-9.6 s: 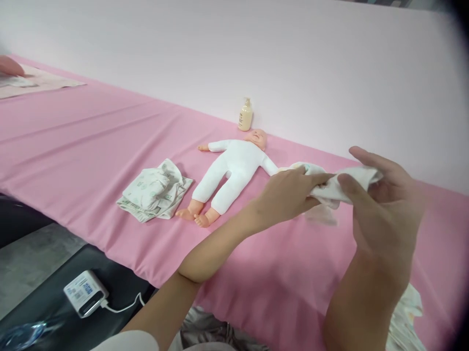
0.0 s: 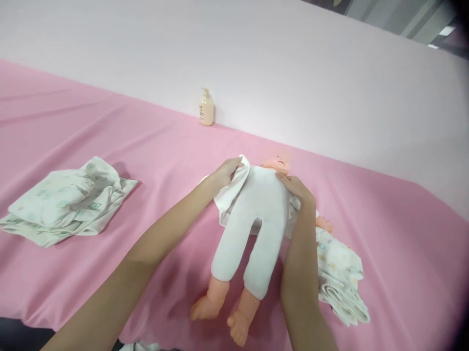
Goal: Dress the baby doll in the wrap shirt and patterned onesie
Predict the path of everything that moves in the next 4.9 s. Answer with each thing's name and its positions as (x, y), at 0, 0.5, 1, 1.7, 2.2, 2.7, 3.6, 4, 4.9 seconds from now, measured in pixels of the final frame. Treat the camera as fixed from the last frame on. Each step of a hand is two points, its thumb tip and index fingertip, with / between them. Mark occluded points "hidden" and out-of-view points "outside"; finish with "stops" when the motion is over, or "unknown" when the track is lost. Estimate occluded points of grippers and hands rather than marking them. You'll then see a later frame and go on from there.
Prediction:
baby doll with white body: (260, 203) (256, 205) (252, 209) (246, 215) (246, 212) (244, 210) (237, 207) (235, 204) (240, 204)
white long-sleeved wrap shirt: (233, 190) (238, 186) (239, 184) (232, 184) (230, 183) (230, 182) (275, 199) (276, 194) (282, 192)
left hand: (247, 167)/(247, 168) (254, 162)/(254, 150) (279, 196)/(282, 198) (277, 196)/(287, 167) (280, 180)/(286, 162) (275, 174)/(279, 160) (271, 170)/(282, 147) (264, 174)/(282, 159) (281, 183)/(279, 175)
right hand: (277, 174)/(281, 184) (261, 171)/(267, 173) unknown

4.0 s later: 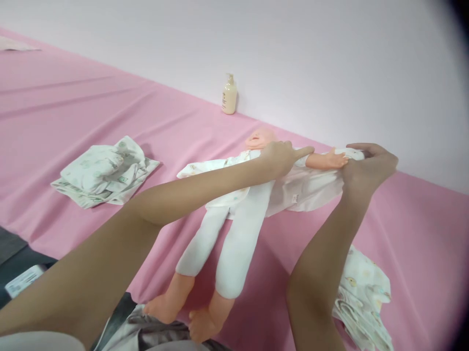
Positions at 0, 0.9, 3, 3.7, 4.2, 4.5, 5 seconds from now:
baby doll with white body: (248, 195) (255, 195) (255, 211) stops
white long-sleeved wrap shirt: (293, 190) (299, 189) (265, 185) (260, 185) (261, 200) (260, 202) (265, 188)
left hand: (283, 166)/(305, 152) (301, 179)/(298, 171) unknown
right hand: (347, 160)/(346, 146) (315, 166)/(317, 164) unknown

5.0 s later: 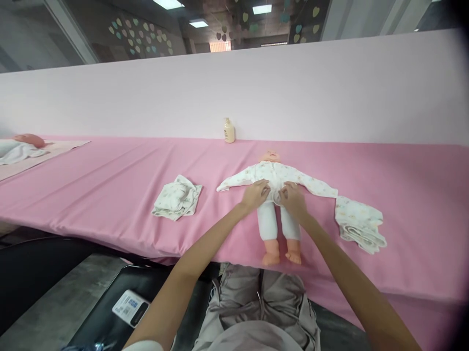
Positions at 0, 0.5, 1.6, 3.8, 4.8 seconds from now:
white long-sleeved wrap shirt: (276, 179) (301, 189) stops
white onesie with yellow pattern: (361, 222) (361, 222) (361, 222) (361, 222) (312, 309)
left hand: (270, 190)/(272, 191) (253, 222)/(251, 211) (263, 266)/(263, 249) (286, 344)/(298, 334) (249, 299)/(243, 266)
right hand: (280, 191)/(281, 194) (306, 231)/(310, 223) (299, 274)/(304, 246) (366, 245)/(380, 231) unknown

